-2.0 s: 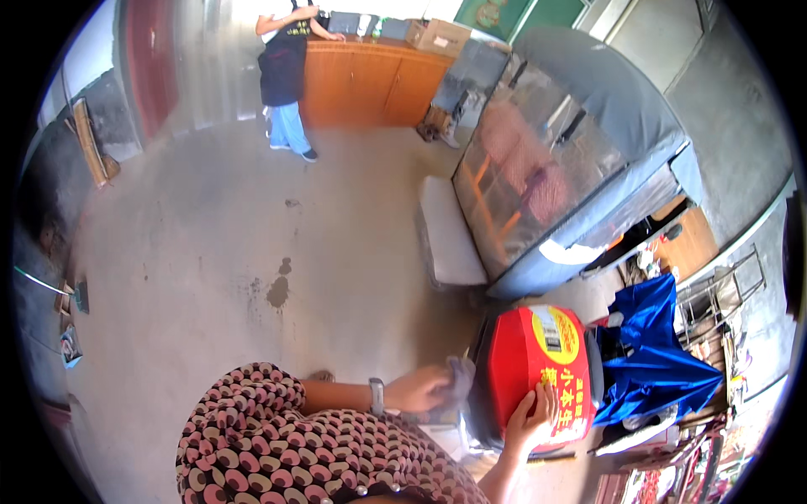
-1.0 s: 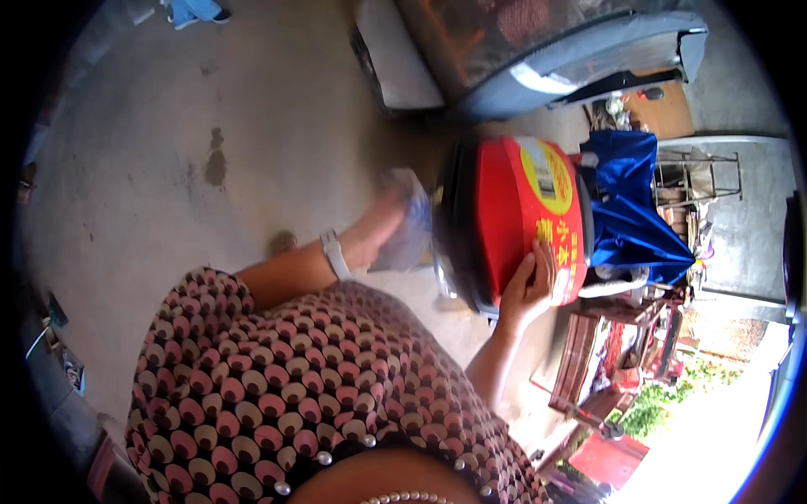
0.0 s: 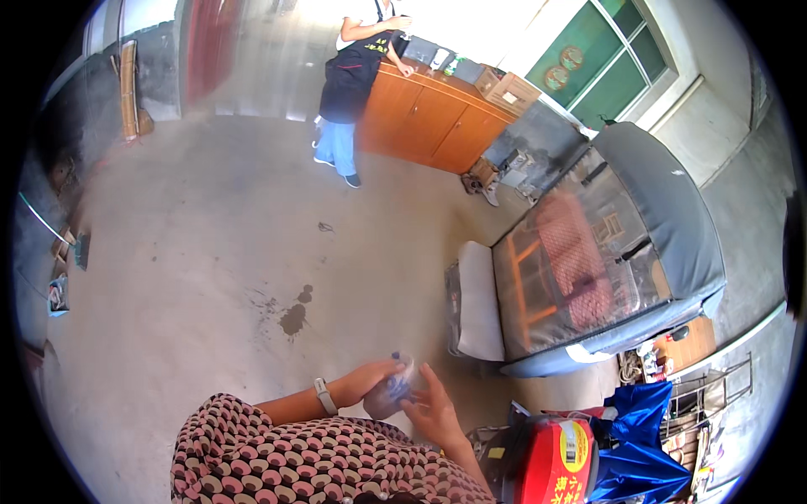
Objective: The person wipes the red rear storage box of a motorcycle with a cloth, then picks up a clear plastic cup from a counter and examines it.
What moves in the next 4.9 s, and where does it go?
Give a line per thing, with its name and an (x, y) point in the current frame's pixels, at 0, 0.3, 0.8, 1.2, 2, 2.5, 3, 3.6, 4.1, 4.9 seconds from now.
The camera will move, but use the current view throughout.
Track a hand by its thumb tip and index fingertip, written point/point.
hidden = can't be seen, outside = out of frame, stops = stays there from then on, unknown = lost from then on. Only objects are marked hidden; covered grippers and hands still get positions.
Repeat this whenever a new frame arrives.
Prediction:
blue and white cloth: (391, 388) (393, 361) (418, 283) (446, 234) (465, 195) (467, 158) (474, 132) (484, 141) stops
clear plastic cup: hidden hidden (418, 58) (418, 58) (418, 58) (418, 58) (418, 58) (412, 62) (415, 62) (452, 50)
left hand: (402, 362)/(412, 373) (410, 349)/(410, 357) (431, 267)/(423, 269) (402, 214)/(399, 220) (426, 153)/(425, 158) (424, 109)/(422, 111) (412, 63)/(408, 62) (407, 65)/(404, 68) (411, 65)/(410, 69) (437, 51)/(439, 54)
right hand: (406, 399)/(427, 367) (401, 364)/(404, 334) (428, 272)/(420, 267) (462, 222)/(446, 216) (476, 189)/(469, 184) (475, 155)/(469, 150) (480, 130)/(474, 128) (490, 138)/(483, 136) (486, 131)/(479, 130) (484, 134)/(478, 132)

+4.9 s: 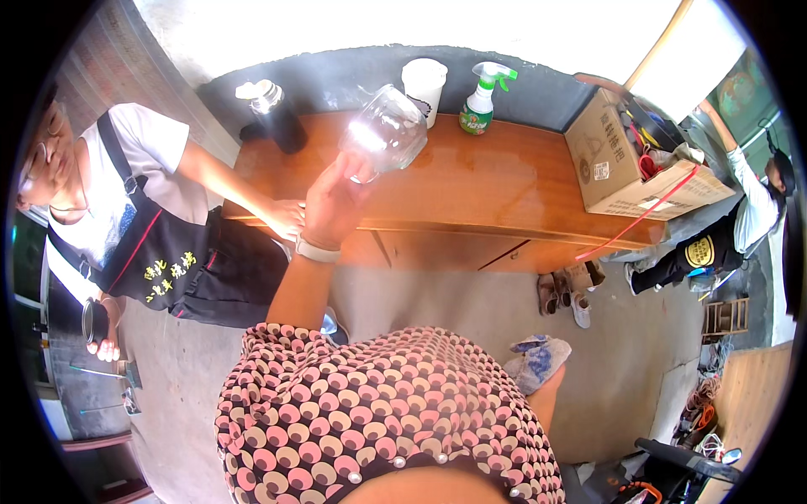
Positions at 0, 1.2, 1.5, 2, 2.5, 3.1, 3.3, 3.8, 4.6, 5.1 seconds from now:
blue and white cloth: (536, 363) (527, 369) (529, 367) (521, 362) (522, 356) (514, 360) (515, 369) (519, 367) (516, 353) (528, 380)
clear plastic cup: (388, 130) (362, 174) (360, 166) (370, 180) (350, 152) (361, 132) (369, 128) stops
left hand: (334, 160)/(342, 175) (350, 217)/(357, 189) (347, 208)/(355, 188) (354, 213)/(362, 212) (345, 167)/(353, 177) (359, 148)/(358, 158) (374, 145)/(374, 154) (374, 163)/(370, 162) (449, 267)/(456, 267) (504, 325)/(509, 322)
right hand: (554, 348)/(537, 345) (546, 351)/(531, 345) (547, 347)/(532, 342) (539, 344)/(522, 339) (540, 340)/(525, 334) (532, 343)/(518, 336) (533, 350)/(519, 343) (541, 350)/(527, 341) (544, 345)/(532, 334) (553, 374)/(542, 363)

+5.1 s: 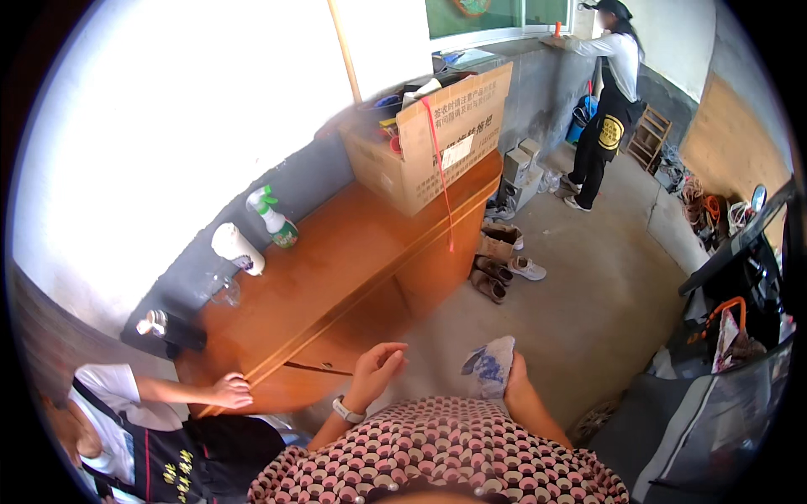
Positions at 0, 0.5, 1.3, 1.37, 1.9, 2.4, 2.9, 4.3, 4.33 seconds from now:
blue and white cloth: (490, 365) (522, 371) (476, 368) (477, 369) (483, 387) (493, 378) (525, 367) (541, 478) (542, 483)
left hand: (398, 351)/(404, 345) (444, 370)/(445, 360) (281, 324)/(262, 317) (264, 320)/(244, 320) (252, 290)/(229, 287) (293, 305)/(274, 297) (381, 311)/(367, 293) (566, 403)/(570, 404) (569, 407)/(573, 409)
right hand: (507, 342)/(489, 343) (530, 347)/(513, 352) (490, 344)/(472, 348) (488, 343)/(470, 346) (504, 366)/(487, 361) (518, 357)/(501, 352) (548, 350)/(532, 342) (557, 490)/(567, 474) (557, 496)/(568, 480)

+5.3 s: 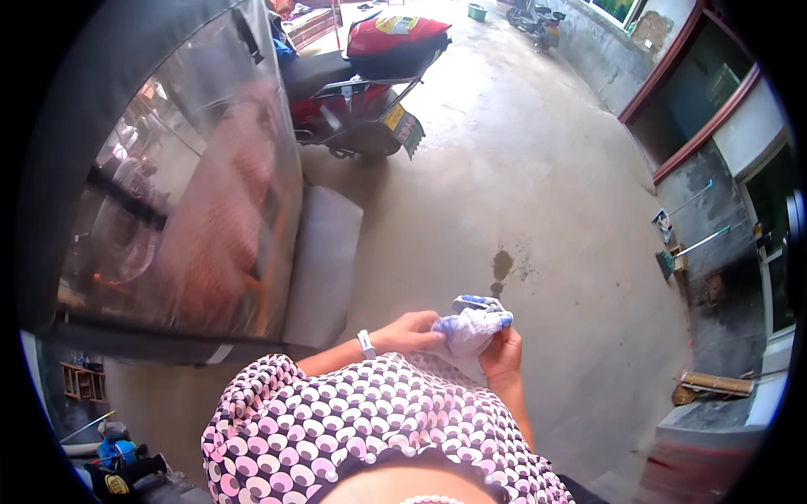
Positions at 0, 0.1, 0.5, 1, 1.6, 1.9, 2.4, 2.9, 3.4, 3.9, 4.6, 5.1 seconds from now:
blue and white cloth: (472, 326) (477, 292) (481, 212) (502, 115) (478, 35) (424, 23) (429, 105) (530, 182) (560, 198) (564, 194) (558, 191) (566, 191)
left hand: (442, 335)/(443, 329) (448, 286)/(446, 288) (478, 184)/(473, 180) (512, 116)/(513, 108) (470, 70)/(461, 64) (454, 99)/(441, 102) (489, 119)/(475, 124) (535, 177)/(520, 186) (570, 191)/(559, 209) (572, 183)/(567, 197) (568, 185)/(559, 208) (572, 189)/(566, 201)
right hand: (504, 312)/(482, 298) (506, 286)/(492, 277) (503, 239)/(503, 232) (500, 119)/(489, 122) (491, 19)/(478, 21) (420, 22)/(415, 15) (416, 88)/(406, 88) (535, 170)/(517, 178) (552, 184)/(542, 195) (555, 185)/(552, 201) (555, 186)/(552, 196) (560, 183)/(565, 190)

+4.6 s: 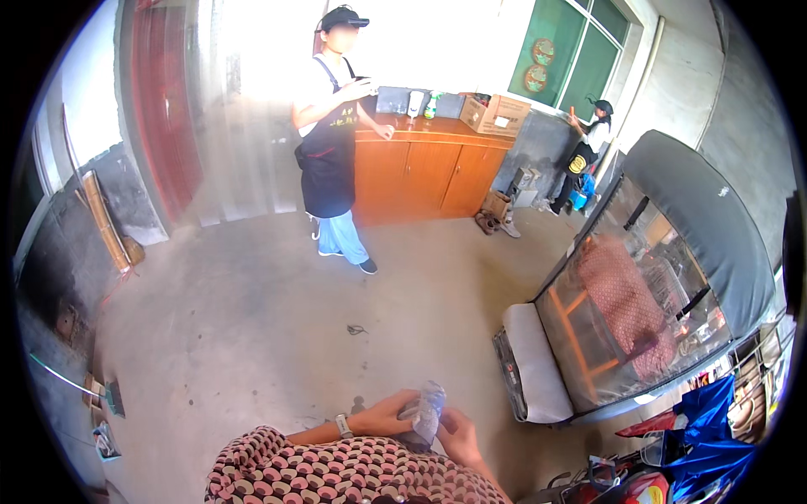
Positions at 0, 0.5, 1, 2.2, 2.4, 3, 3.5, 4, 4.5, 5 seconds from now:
blue and white cloth: (426, 415) (425, 407) (406, 399) (463, 491) (467, 502) outside outside outside outside outside
left hand: (419, 420)/(426, 391) (427, 403)/(430, 389) (414, 377)/(415, 379) (422, 470)/(452, 450) outside/(467, 482) outside outside outside outside outside
right hand: (430, 421)/(431, 409) (426, 424)/(421, 414) (418, 429)/(424, 413) (485, 499)/(490, 485) outside outside unknown

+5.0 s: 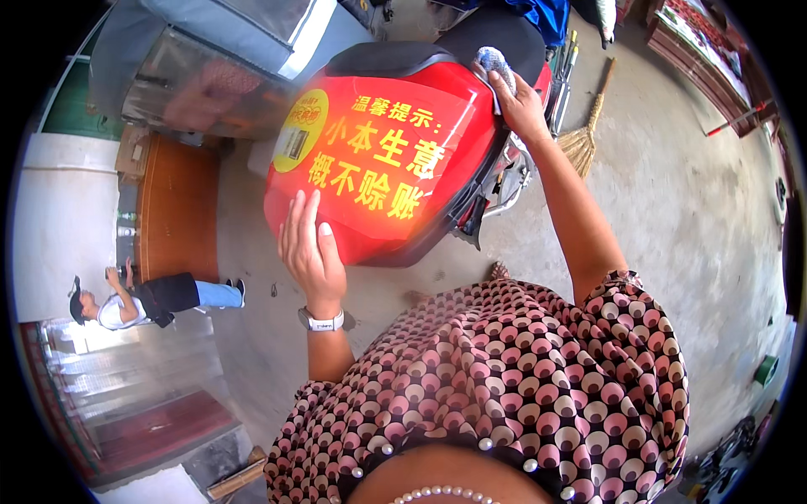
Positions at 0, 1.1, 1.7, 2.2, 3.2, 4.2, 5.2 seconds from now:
blue and white cloth: (494, 71) (493, 154) (509, 86) (515, 70) (348, 167) (341, 179) (416, 87)
left hand: (325, 221)/(316, 189) (314, 235)/(314, 205) (319, 238)/(326, 211) (325, 229)/(330, 206) (359, 228)/(345, 205) (342, 247)/(336, 223) (329, 257)/(328, 220)
right hand: (494, 69)/(496, 67) (496, 176)/(505, 148) (505, 82)/(495, 70) (504, 72)/(503, 60) (363, 193)/(346, 155) (349, 216)/(328, 177) (435, 101)/(435, 70)

